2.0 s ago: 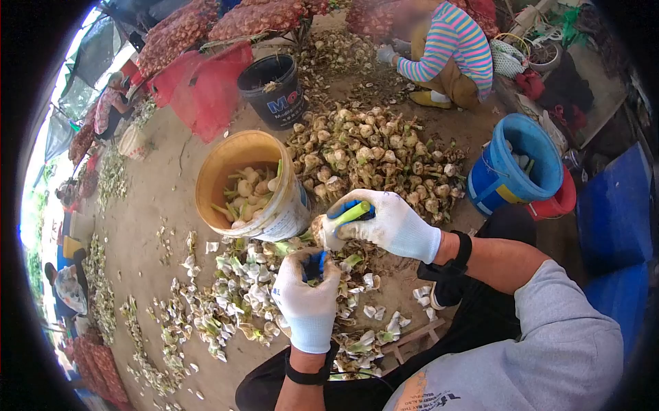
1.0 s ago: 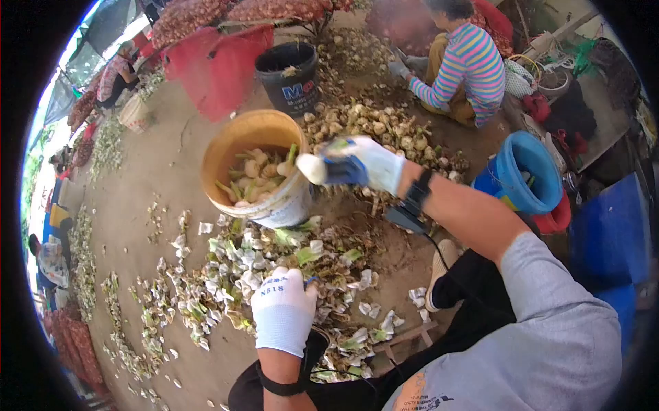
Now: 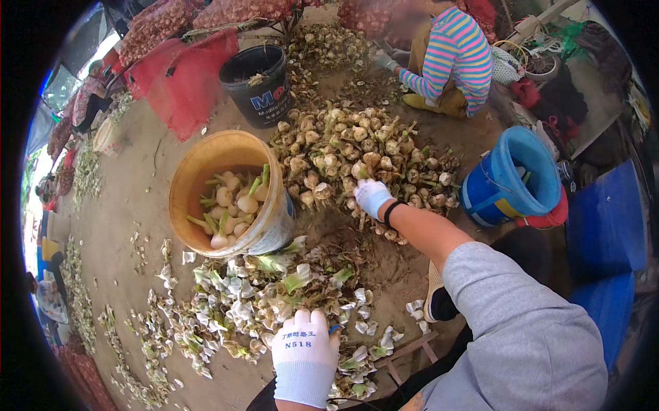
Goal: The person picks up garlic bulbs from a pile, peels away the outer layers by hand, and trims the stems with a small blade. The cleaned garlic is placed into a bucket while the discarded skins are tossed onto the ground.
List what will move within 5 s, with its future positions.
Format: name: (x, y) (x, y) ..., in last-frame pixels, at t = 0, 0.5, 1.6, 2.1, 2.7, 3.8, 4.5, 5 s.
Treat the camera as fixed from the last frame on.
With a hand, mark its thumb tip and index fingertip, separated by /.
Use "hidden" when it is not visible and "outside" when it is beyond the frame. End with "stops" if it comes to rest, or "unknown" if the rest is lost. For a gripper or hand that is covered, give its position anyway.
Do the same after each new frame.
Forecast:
large garlic bulb with thick stem: (361, 173) (352, 270) (369, 267) (361, 280) (365, 269) (368, 278) (344, 306) (337, 307)
left hand: (335, 336)/(317, 328) (356, 321)/(344, 309) (314, 300)/(312, 296) (336, 299)/(323, 278) (327, 296)/(314, 277) (310, 320)/(288, 299) (305, 316)/(294, 308) (269, 330)/(256, 327)
right hand: (366, 203)/(361, 191) (347, 251)/(352, 259) (381, 306)/(355, 241) (386, 259)/(347, 262) (394, 271)/(355, 255) (382, 275)/(376, 257) (387, 324)/(368, 327) (381, 310)/(367, 317)

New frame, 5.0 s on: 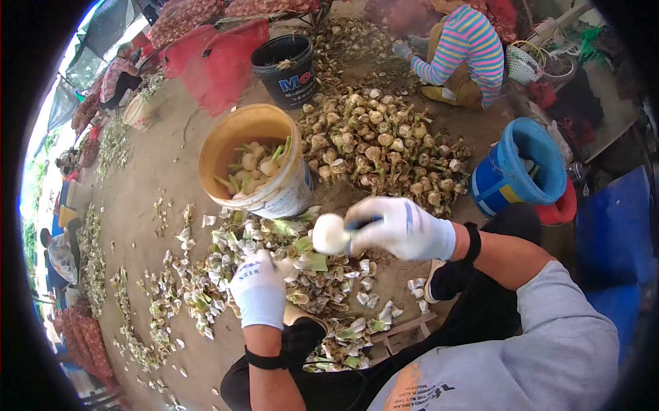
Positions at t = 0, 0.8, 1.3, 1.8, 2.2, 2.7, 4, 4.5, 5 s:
large garlic bulb with thick stem: (329, 234) (286, 156) (520, 114) hidden hidden hidden hidden hidden hidden
small garlic bulb with thin stem: hidden hidden hidden (349, 233) (351, 227) (354, 219) (344, 206) (341, 209) (343, 192)
left hand: (271, 268)/(261, 264) (248, 263)/(238, 267) (290, 235)/(279, 231) (262, 245)/(252, 241) (257, 273)/(246, 264) (310, 273)/(303, 262) (325, 206)/(320, 202) (323, 216)/(322, 207) (326, 212)/(318, 199)
right hand: (369, 244)/(354, 245) (310, 136)/(303, 145) (524, 128)/(516, 124) (367, 203)/(372, 205) (354, 237)/(344, 231) (344, 222)/(351, 227) (352, 230)/(341, 186) (349, 217)/(331, 193) (351, 199)/(335, 181)

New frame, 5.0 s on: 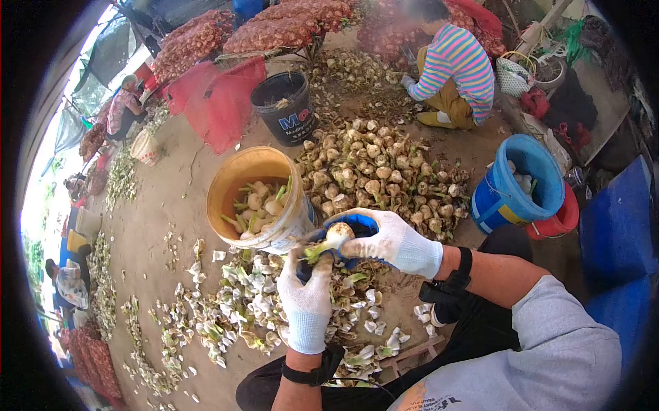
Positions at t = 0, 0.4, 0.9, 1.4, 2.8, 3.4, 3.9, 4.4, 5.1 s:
small garlic bulb with thin stem: (338, 235) (340, 234) (348, 237) (345, 258) (341, 258) (333, 240) (254, 193) hidden hidden
small dark blade: hidden hidden hidden (321, 289) hidden (313, 307) hidden hidden hidden
left hand: (322, 254)/(315, 243) (323, 256)/(316, 244) (293, 265)/(290, 264) (333, 283)/(327, 265) (279, 264)/(284, 261) (320, 309)/(309, 308) (312, 311)/(297, 309) (326, 312)/(314, 302) (326, 305)/(314, 296)
right hand: (342, 245)/(330, 226) (351, 226)/(337, 223) (352, 240)/(342, 225) (349, 274)/(340, 244) (359, 241)/(348, 233) (353, 224)/(342, 214) (300, 177)/(294, 165) (392, 237)/(392, 231) (351, 253)/(353, 244)

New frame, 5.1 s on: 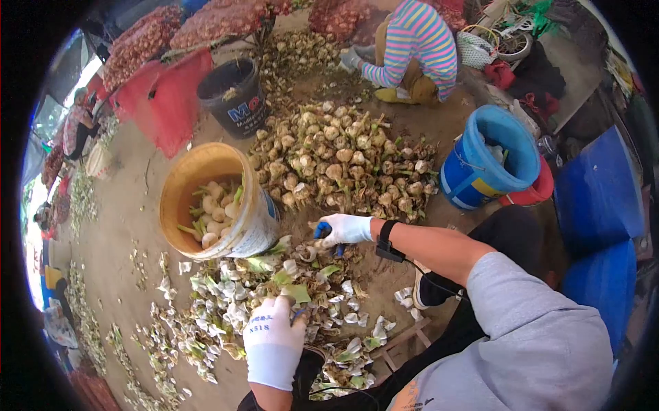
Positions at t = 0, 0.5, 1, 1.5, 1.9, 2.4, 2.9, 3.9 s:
small garlic bulb with long stem: (322, 236) (321, 278) (303, 263) (301, 242) (297, 268) (291, 267) (292, 267) (296, 252)
left hand: (303, 316)/(287, 307) (331, 303)/(315, 299) (313, 290)/(304, 294) (309, 296)/(294, 311) (279, 275)/(277, 265) (284, 284)/(280, 274) (275, 276)/(265, 265) (273, 282)/(267, 267)
right hand: (320, 249)/(321, 238) (335, 291)/(305, 260) (315, 289)/(287, 253) (310, 265)/(295, 226) (312, 288)/(289, 258) (299, 246)/(284, 242) (303, 289)/(285, 243) (307, 240)/(291, 252)

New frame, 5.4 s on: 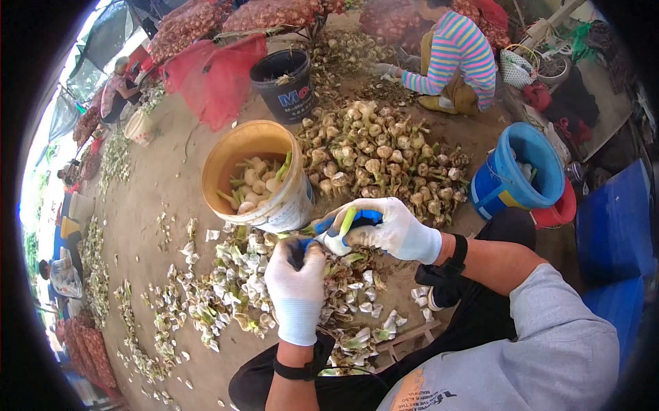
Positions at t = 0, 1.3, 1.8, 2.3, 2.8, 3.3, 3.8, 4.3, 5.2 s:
garlic bulb with short stem: hidden hidden hidden (340, 203) (343, 225) (344, 211) (336, 233) (336, 235) (335, 220)
left hand: (311, 244)/(312, 243) (291, 258)/(280, 262) (318, 266)/(308, 262) (359, 254)/(352, 246) (352, 254)/(337, 258) (330, 238)/(317, 246) (321, 238)/(321, 235) (315, 234)/(314, 229) (321, 233)/(314, 224)
right hand: (346, 241)/(335, 227) (402, 169)/(407, 170) (400, 230)/(393, 218) (348, 206)/(336, 191) (352, 244)/(336, 208) (353, 233)/(341, 192) (352, 249)/(335, 231) (347, 252)/(333, 228) (346, 205)/(327, 209)

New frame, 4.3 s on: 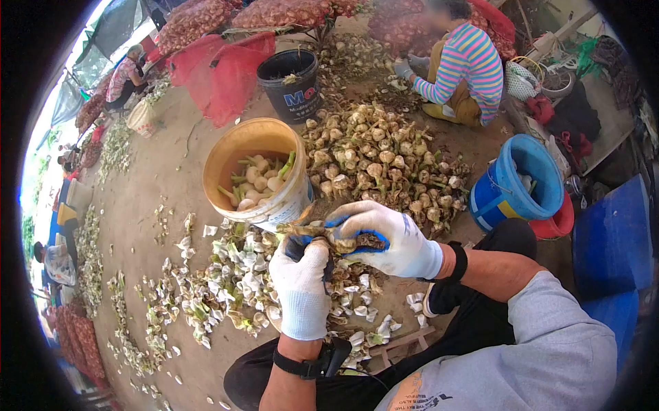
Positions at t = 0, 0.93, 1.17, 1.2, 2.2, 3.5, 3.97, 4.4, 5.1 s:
garlic bulb with short stem: (341, 239) (339, 224) (334, 227) (335, 227) (358, 236) (351, 245) (351, 246) (346, 247) (346, 250)
left hand: (320, 237)/(318, 232) (325, 236)/(318, 227) (315, 239)/(311, 231) (318, 239)/(314, 231) (301, 265)/(298, 247) (345, 255)/(333, 246) (343, 261)/(336, 252) (341, 265)/(333, 255) (320, 256)/(311, 252)
right hand: (351, 257)/(339, 232) (352, 210)/(332, 213) (337, 243)/(325, 215) (336, 244)/(327, 214) (368, 217)/(340, 229) (356, 253)/(338, 236) (353, 265)/(331, 235) stops

